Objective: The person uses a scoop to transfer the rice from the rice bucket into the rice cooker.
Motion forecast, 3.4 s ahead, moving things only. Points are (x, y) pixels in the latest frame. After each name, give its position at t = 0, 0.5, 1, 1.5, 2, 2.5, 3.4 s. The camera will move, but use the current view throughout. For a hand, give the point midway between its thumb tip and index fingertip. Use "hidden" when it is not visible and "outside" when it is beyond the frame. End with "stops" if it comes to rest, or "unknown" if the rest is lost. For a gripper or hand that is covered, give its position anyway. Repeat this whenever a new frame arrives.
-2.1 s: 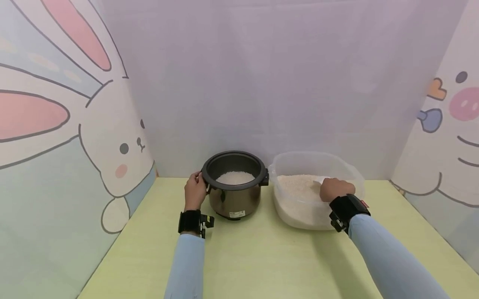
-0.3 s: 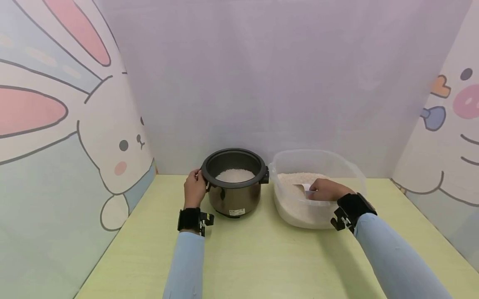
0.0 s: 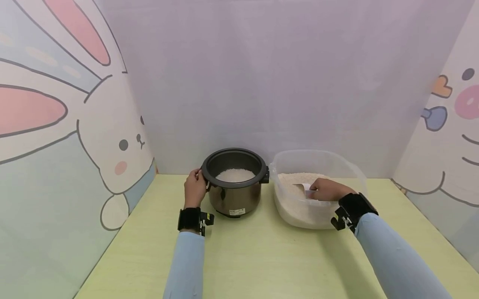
white plastic rice scoop: (302, 189) (295, 187) (293, 185) (293, 183) (295, 177) (300, 160) (280, 142)
right hand: (314, 196) (304, 192) (306, 191) (307, 189) (308, 182) (310, 168) (289, 155)

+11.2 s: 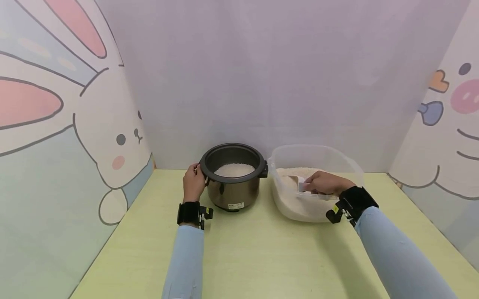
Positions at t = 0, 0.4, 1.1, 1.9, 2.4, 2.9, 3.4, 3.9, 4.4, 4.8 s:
white plastic rice scoop: (295, 184) (292, 181) (292, 179) (296, 166) (299, 153) (283, 143) (269, 143) (264, 142) stops
right hand: (305, 189) (304, 188) (305, 184) (309, 172) (307, 159) (291, 153) (280, 157) (271, 156) (268, 156) (266, 157)

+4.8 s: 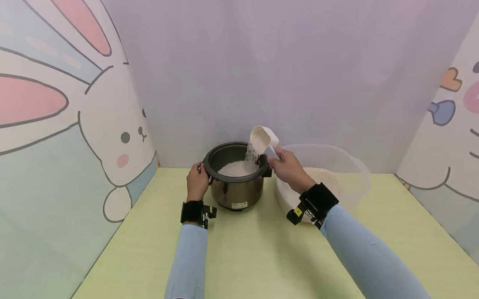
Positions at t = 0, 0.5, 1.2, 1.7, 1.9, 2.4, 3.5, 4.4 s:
white plastic rice scoop: (265, 141) (264, 140) (258, 140) (255, 139) (253, 140) (249, 145) (309, 147) (333, 170)
right hand: (270, 157) (271, 158) (266, 156) (265, 154) (264, 155) (263, 160) (316, 161) (336, 185)

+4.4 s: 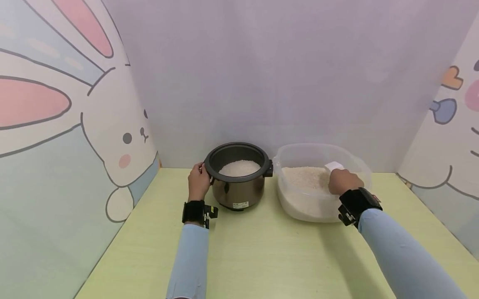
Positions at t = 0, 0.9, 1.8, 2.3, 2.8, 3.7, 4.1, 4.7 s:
white plastic rice scoop: (334, 169) (315, 181) (307, 184) (300, 180) (298, 177) (310, 160) (309, 145) (279, 133)
right hand: (337, 185) (322, 187) (317, 193) (312, 188) (313, 182) (321, 165) (318, 150) (287, 146)

